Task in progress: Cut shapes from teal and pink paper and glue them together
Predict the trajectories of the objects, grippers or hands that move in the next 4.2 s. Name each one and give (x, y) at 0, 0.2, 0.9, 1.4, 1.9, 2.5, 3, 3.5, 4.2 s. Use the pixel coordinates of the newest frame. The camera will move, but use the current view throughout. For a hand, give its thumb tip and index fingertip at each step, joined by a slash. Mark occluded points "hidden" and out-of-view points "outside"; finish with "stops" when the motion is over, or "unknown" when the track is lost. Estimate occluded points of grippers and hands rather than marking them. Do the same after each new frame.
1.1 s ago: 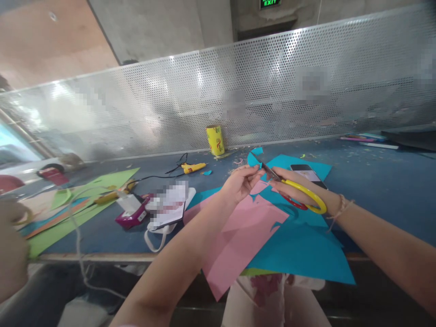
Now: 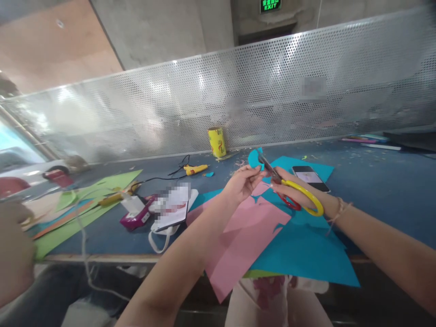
scissors with yellow and red handles: (283, 183) (284, 177) (288, 171) (287, 176) (284, 174) (284, 173) (284, 173) (290, 169) (289, 170)
teal paper ring cutout: (255, 158) (257, 160) (267, 175) (264, 178) (265, 176) (266, 176) (266, 176) (272, 171) (271, 176)
small teal paper circle: hidden hidden hidden hidden hidden (254, 171) (255, 171) (253, 176) (249, 183)
left hand: (259, 170)/(258, 168) (261, 171)/(258, 168) (261, 167)/(269, 177) (270, 181)/(267, 180) (264, 168)/(265, 178) (264, 169)/(261, 176) (264, 170)/(261, 174) (260, 171)/(261, 175) (277, 199)/(278, 197)
right hand: (270, 185)/(272, 183) (273, 177)/(272, 178) (276, 171)/(278, 169) (274, 169)/(277, 176) (274, 180)/(273, 172) (275, 179)/(276, 171) (275, 179)/(278, 171) (280, 172)/(282, 164) (279, 172)/(278, 167)

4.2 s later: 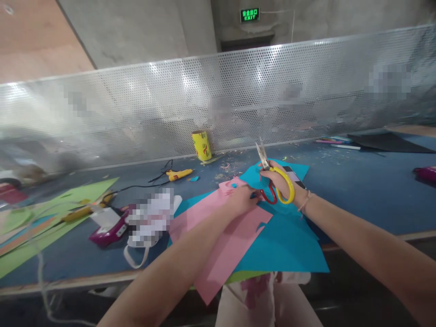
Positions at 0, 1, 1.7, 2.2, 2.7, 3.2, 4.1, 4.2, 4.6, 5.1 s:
teal paper ring cutout: (253, 177) hidden (252, 182) (252, 182) (250, 178) (251, 181) (248, 186) (249, 184) (248, 182) (246, 178)
small pink paper circle: hidden (246, 190) (252, 183) (253, 184) (253, 179) (251, 180) (249, 184) (250, 182) stops
left hand: (261, 200)/(261, 198) (252, 193)/(256, 193) (257, 184)/(255, 182) (257, 187)/(253, 184) (253, 184)/(251, 183) (254, 182)/(250, 185) (255, 181)/(252, 183) (253, 181)/(251, 182) (244, 169)/(251, 178) (255, 178)/(252, 182)

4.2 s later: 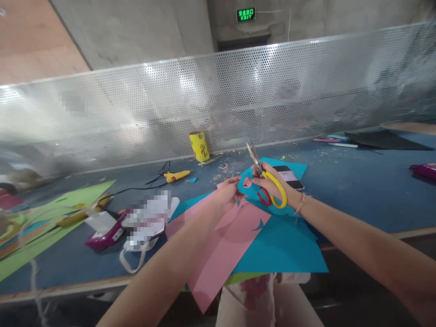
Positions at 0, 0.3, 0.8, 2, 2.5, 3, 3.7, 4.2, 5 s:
left hand: (251, 182)/(249, 182) (241, 170)/(249, 179) (253, 179)/(250, 182) (249, 178)/(247, 179) (247, 176)/(245, 177) (246, 176)/(247, 177) (250, 184)/(247, 185) (248, 184)/(246, 180) (255, 190)/(254, 183)

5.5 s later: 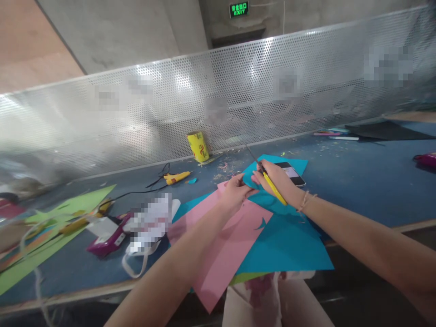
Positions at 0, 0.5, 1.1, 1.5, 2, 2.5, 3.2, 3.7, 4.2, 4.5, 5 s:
left hand: (260, 185)/(256, 180) (251, 180)/(254, 179) (253, 178)/(250, 178) (250, 176)/(248, 176) (253, 177)/(249, 171) (250, 174)/(251, 176) (247, 174)/(247, 175) (253, 177)/(252, 175) stops

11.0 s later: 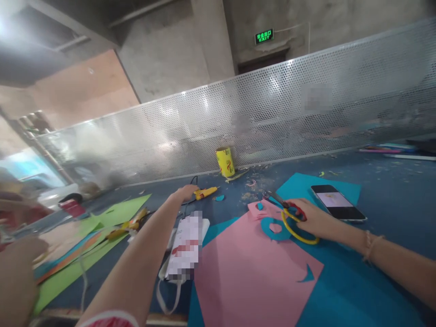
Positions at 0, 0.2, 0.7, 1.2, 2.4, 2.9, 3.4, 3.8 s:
scissors with yellow and red handles: (289, 213) (288, 212) (290, 213) (289, 214) (289, 213) (296, 220) stops
yellow hot glue gun: (204, 193) (205, 193) (205, 192) (203, 194) (206, 183) (221, 143) (295, 165) (296, 174)
right hand: (301, 223)/(284, 206) (303, 224)/(285, 207) (303, 224)/(286, 207) (302, 222)/(287, 208) (296, 222)/(284, 209) (292, 220)/(283, 212) unknown

